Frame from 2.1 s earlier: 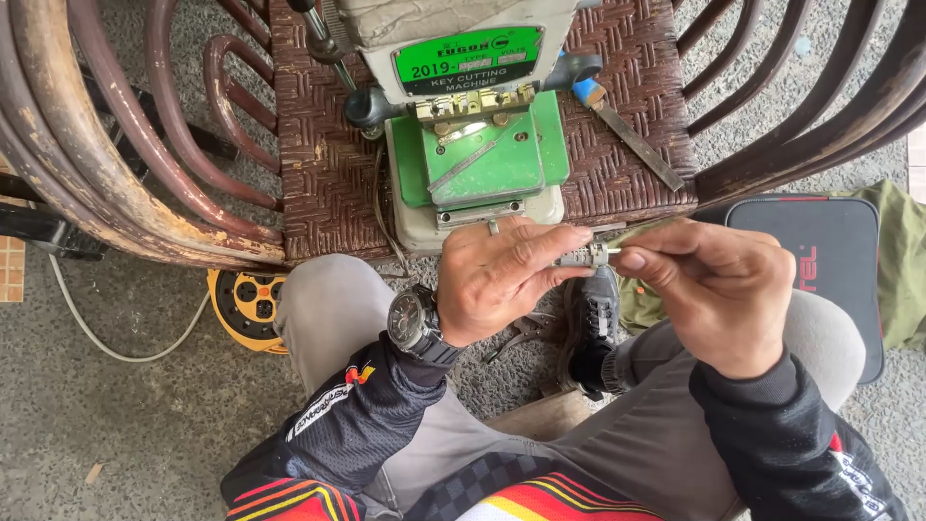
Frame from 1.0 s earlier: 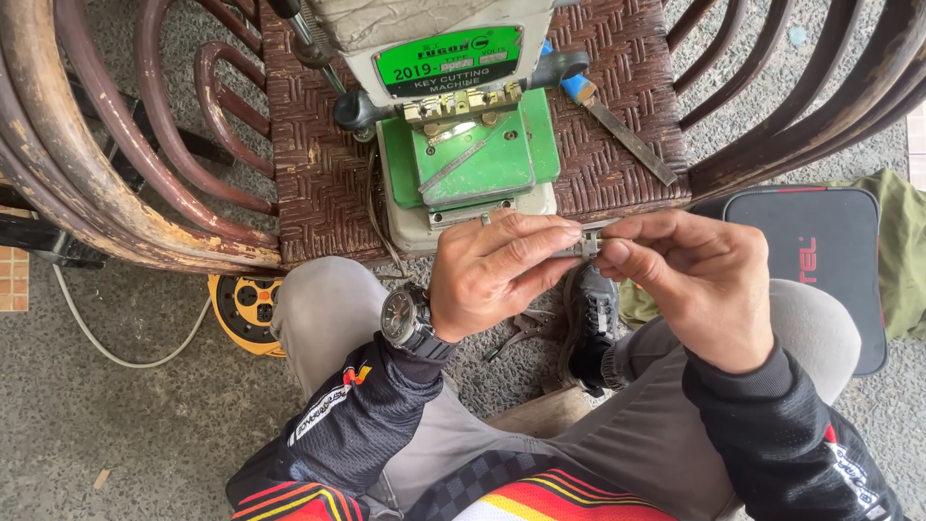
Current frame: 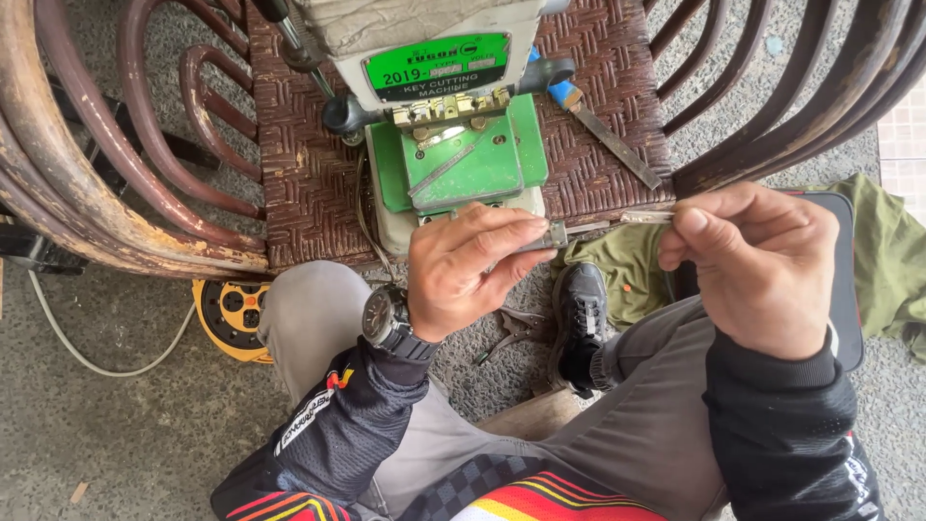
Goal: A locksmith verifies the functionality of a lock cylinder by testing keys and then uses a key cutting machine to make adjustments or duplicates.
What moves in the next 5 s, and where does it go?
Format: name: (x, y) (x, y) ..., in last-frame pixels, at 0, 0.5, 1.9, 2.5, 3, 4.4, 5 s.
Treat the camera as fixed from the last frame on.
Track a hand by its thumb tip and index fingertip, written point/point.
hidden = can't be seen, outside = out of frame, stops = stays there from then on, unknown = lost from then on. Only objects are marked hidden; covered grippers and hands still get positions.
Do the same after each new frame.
small metal lock cylinder: (547, 237) (556, 242) (556, 240) (563, 250) (563, 245) (571, 253) (536, 226)
silver key blade: (648, 217) (610, 227) (603, 235) (590, 248) (593, 241) (593, 252) (576, 249)
left hand: (551, 257)/(539, 226) (561, 258)/(555, 228) (560, 254)/(552, 228) (560, 263)/(563, 235) (557, 261)/(560, 232) (566, 269)/(566, 248) (531, 238)/(546, 206)
right hand: (685, 214)/(687, 215) (642, 226)/(641, 228) (619, 243)/(631, 231) (605, 261)/(608, 255) (601, 251)/(610, 242) (587, 258)/(596, 256) (567, 262)/(580, 249)

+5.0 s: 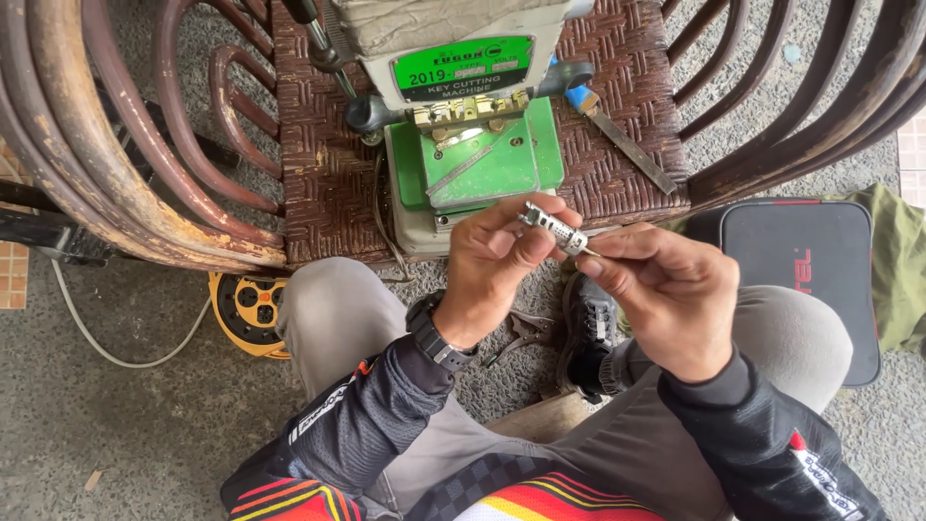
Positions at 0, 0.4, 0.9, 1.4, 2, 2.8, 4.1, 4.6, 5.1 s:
small metal lock cylinder: (553, 229) (478, 219) (416, 199) (426, 205) (472, 225) (475, 226) (465, 242) (475, 268) (475, 259)
silver key blade: (592, 253) (493, 258) hidden hidden hidden hidden hidden hidden hidden
thin needle file: (462, 168) (462, 168) hidden hidden (557, 226) (564, 223) (550, 251) (547, 296) (658, 265)
left hand: (549, 240)/(563, 209) (444, 184)/(500, 205) (382, 156)/(431, 183) (414, 167)/(430, 200) (457, 181)/(482, 216) (446, 181)/(482, 202) (458, 180)/(457, 226) (462, 202)/(462, 251) (443, 206)/(454, 253)
right hand: (582, 265)/(595, 253) (500, 269)/(497, 259) (493, 188)/(477, 174) (551, 188)/(562, 187) (497, 246)/(511, 229) (502, 212)/(527, 221) (485, 237)/(510, 253) (502, 277)/(530, 299) (605, 231)/(589, 239)

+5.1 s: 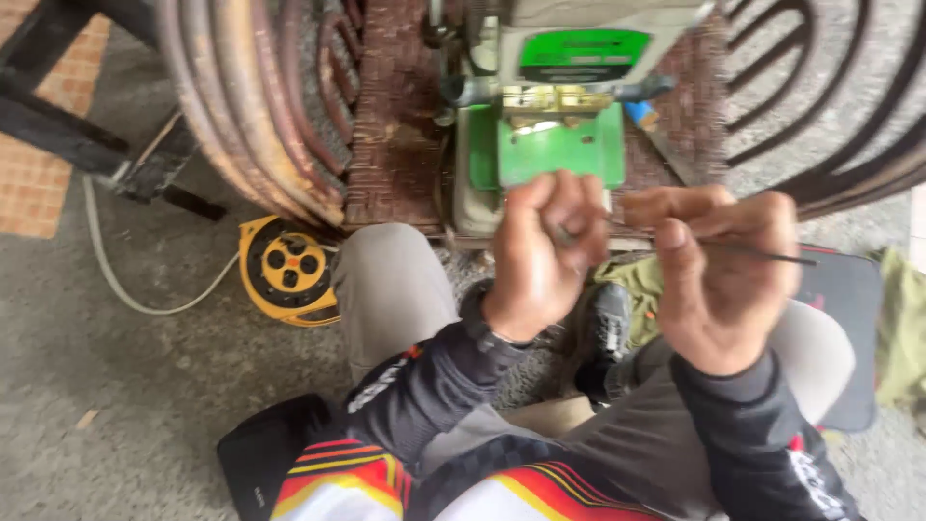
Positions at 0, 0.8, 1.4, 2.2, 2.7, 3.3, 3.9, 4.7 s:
small metal lock cylinder: (560, 232) (679, 209) (698, 209) (674, 213) (677, 215) (671, 219) (652, 204) (649, 204)
thin needle file: (745, 250) (759, 246) (782, 240) (754, 246) (767, 230) (766, 230) (825, 220) (808, 227)
left hand: (540, 179)/(540, 224) (660, 225)/(671, 201) (676, 213)/(701, 202) (656, 217)/(681, 202) (667, 231)/(673, 202) (659, 230)/(673, 201) (654, 221)/(656, 190) (652, 221)/(653, 190)
right hand: (692, 219)/(672, 226) (685, 226)/(694, 226) (699, 233)/(704, 226) (677, 235)/(683, 226) (681, 233)/(685, 228) (679, 231)/(685, 233) (740, 217)/(740, 222) (725, 220)/(715, 218)

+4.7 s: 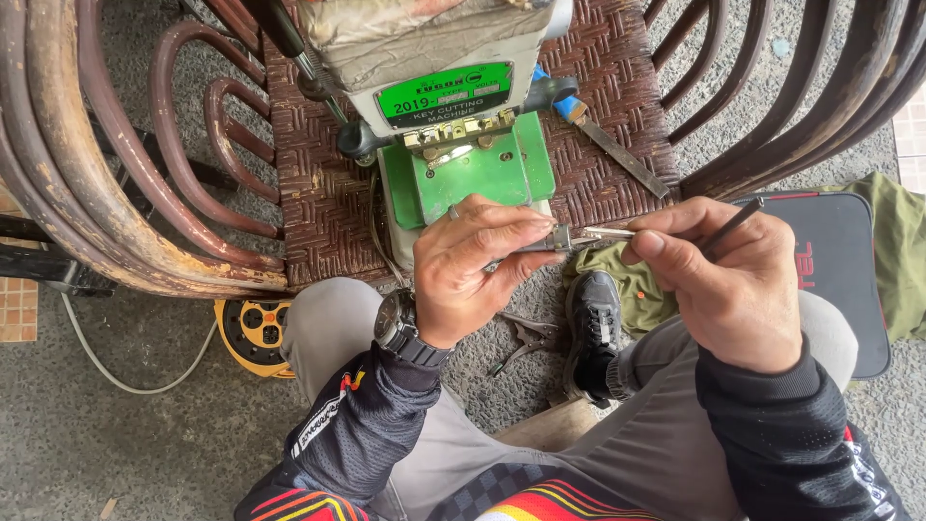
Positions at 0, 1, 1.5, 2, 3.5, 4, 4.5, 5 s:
small metal lock cylinder: (550, 240) (560, 246) (569, 254) (571, 257) (750, 378) stops
silver key blade: (609, 233) (596, 243) (596, 251) (592, 257) (784, 355) (782, 351) stops
thin needle file: (728, 227) (703, 257) (697, 255) (696, 257) (832, 383) (894, 392) (871, 366) (885, 365)
left hand: (560, 254)/(547, 227) (564, 263)/(555, 234) (568, 269)/(564, 243) (570, 272)/(564, 247) (742, 372)/(750, 367) stops
right hand: (642, 233)/(635, 229) (611, 257)/(616, 243) (606, 261)/(614, 250) (601, 266)/(613, 254) (784, 359)/(791, 343) (834, 369)/(821, 358) (802, 349)/(804, 345) (817, 349)/(814, 343)

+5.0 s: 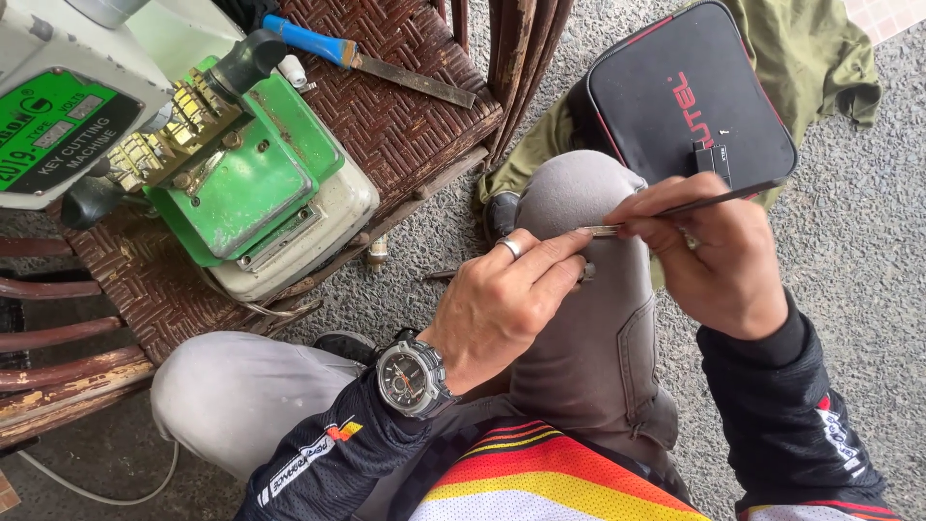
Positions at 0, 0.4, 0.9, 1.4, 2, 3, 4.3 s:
silver key blade: (602, 230) (615, 232) (609, 207) (520, 191) (306, 230) (150, 280) (164, 206)
thin needle file: (702, 203) (651, 237) (672, 206) (576, 191) (380, 271) (249, 393) (206, 292)
left hand: (572, 266)/(578, 263) (577, 270)/(584, 261) (452, 255)/(455, 257) (421, 249)/(426, 248) (451, 255)/(443, 240) (75, 204)/(132, 207) (104, 232)/(81, 199)
right hand: (640, 213)/(635, 209) (618, 242)/(614, 216) (614, 217)/(617, 198) (531, 197)/(529, 176) (343, 247)/(330, 234) (196, 277)/(160, 302) (180, 219)/(178, 218)

